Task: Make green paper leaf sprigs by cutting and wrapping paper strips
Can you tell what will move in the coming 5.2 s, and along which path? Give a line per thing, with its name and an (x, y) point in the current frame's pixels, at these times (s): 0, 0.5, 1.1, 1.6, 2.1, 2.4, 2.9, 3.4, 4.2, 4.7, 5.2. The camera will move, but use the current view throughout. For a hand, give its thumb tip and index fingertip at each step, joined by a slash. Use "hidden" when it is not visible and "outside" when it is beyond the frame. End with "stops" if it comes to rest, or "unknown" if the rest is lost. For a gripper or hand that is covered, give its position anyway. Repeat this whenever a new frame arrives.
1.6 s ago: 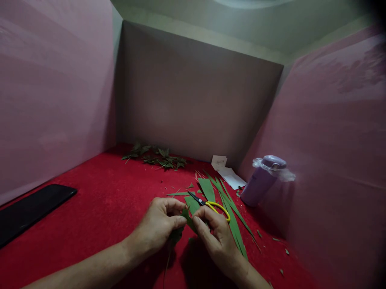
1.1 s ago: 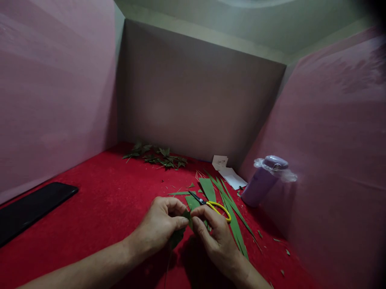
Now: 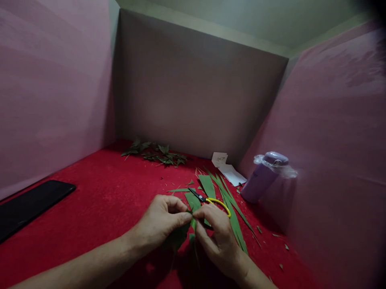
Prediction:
green leaf sprig: (183, 229) (182, 229) (184, 228) (183, 227) (189, 216) (188, 214) (198, 222) (199, 237) (203, 239) (203, 244) (205, 241)
left hand: (196, 216)/(188, 218) (196, 214)/(191, 217) (198, 214)/(189, 216) (194, 212)/(187, 217) (194, 221)/(191, 217) (191, 218)/(192, 212) (190, 218)/(200, 223) (192, 240)/(200, 246) (188, 230)/(203, 239) (193, 235)/(208, 239) (193, 233)/(210, 242)
right hand: (197, 222)/(195, 225) (199, 221)/(196, 225) (198, 220)/(197, 229) (195, 218)/(197, 228) (198, 220)/(201, 230) (198, 221)/(200, 230) (205, 224)/(197, 230) (215, 237)/(203, 235) (214, 233)/(203, 234) (212, 231)/(205, 240) (218, 236)/(205, 234)

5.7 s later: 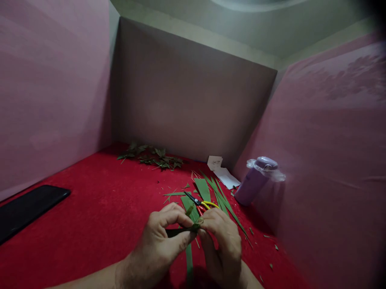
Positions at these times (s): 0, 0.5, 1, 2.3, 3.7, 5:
green leaf sprig: (191, 229) (196, 225) (194, 227) (181, 217) (197, 228) (192, 219)
left hand: (196, 232)/(194, 236) (189, 221)/(196, 226) (186, 231)/(192, 234) (178, 250)/(195, 233) (186, 235)/(197, 232) (181, 214)/(190, 217)
right hand: (205, 231)/(197, 233) (215, 217)/(200, 218) (205, 220)/(200, 225) (202, 245)/(198, 249) (206, 230)/(208, 235) (216, 221)/(206, 214)

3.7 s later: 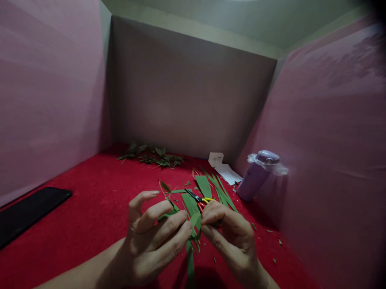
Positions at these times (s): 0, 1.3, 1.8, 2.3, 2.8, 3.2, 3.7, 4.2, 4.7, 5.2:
green leaf sprig: (194, 225) (189, 215) (190, 218) (192, 226) (193, 226) (192, 223) (192, 222) (193, 219) (192, 222) (191, 223)
left hand: (183, 232)/(194, 228) (176, 211)/(187, 213) (177, 215)/(189, 218) (182, 220)/(196, 226) (183, 217)/(193, 228) (183, 214)/(191, 223) (184, 213)/(193, 222) (182, 212)/(191, 222) (179, 220)/(191, 218) (178, 215)/(191, 219)
right hand: (204, 227)/(206, 231) (215, 217)/(203, 210) (208, 223)/(198, 219) (203, 227)/(191, 225) (205, 223)/(196, 222) (205, 226)/(196, 225) (204, 226)/(196, 227) (212, 215)/(198, 224) (200, 235)/(197, 228) (208, 220)/(208, 222)

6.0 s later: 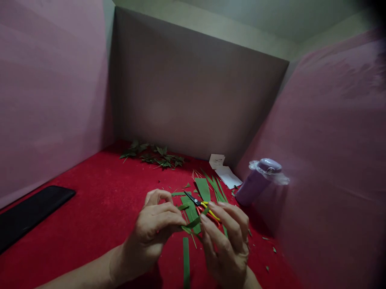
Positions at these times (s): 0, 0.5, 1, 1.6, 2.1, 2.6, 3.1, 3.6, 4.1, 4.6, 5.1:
green leaf sprig: (188, 226) (192, 233) (193, 236) (188, 230) (191, 233) (191, 238) (190, 235) stops
left hand: (183, 223)/(190, 228) (185, 228)/(192, 237) (184, 227)/(194, 236) (169, 230)/(185, 232) (174, 237)/(190, 236) (178, 234)/(192, 236) (176, 237)/(189, 233) (177, 239)/(190, 235) (179, 233)/(190, 231) (179, 232)/(192, 232) (180, 232)/(192, 229)
right hand: (210, 227)/(202, 220) (207, 232)/(199, 230) (206, 238)/(197, 237) (210, 236)/(202, 235) (205, 243)/(195, 242) (206, 242)/(194, 244) (202, 245)/(194, 246) (202, 248)/(197, 250) (201, 249)/(202, 248) (199, 244)/(199, 245) (205, 231)/(207, 229)

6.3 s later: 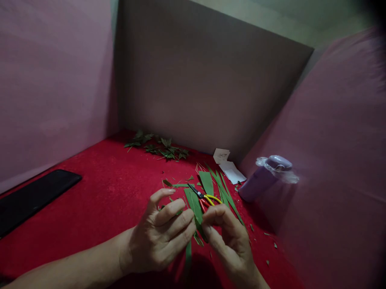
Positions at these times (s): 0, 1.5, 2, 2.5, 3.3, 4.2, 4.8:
left hand: (185, 228)/(197, 227) (186, 231)/(198, 230) (185, 238)/(194, 238) (188, 240)/(196, 238) (181, 235)/(194, 234) (182, 230)/(199, 230) (179, 221)/(199, 221)
right hand: (207, 224)/(206, 226) (205, 235)/(204, 227) (210, 238)/(209, 226) (211, 246)/(207, 228) (213, 245)/(210, 249) (213, 233)/(210, 233) (208, 235)/(201, 245)

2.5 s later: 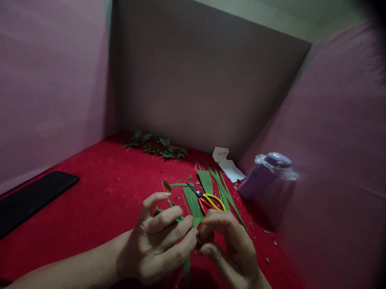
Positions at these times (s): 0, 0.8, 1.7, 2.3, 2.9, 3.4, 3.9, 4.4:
green leaf sprig: (196, 225) (195, 224) (196, 225) (196, 224) (194, 224) (191, 220) (192, 223) (192, 210)
left hand: (184, 241)/(193, 238) (177, 236)/(191, 234) (179, 230)/(196, 230) (176, 221)/(196, 221) (181, 218)/(194, 220) (185, 226)/(201, 225) (185, 228)/(197, 236) (185, 214)/(192, 207)
right hand: (208, 245)/(205, 227) (210, 245)/(207, 249) (210, 232)/(207, 232) (205, 234)/(199, 245) (208, 232)/(203, 239) (206, 231)/(202, 237) (213, 224)/(204, 223) (207, 226)/(203, 221)

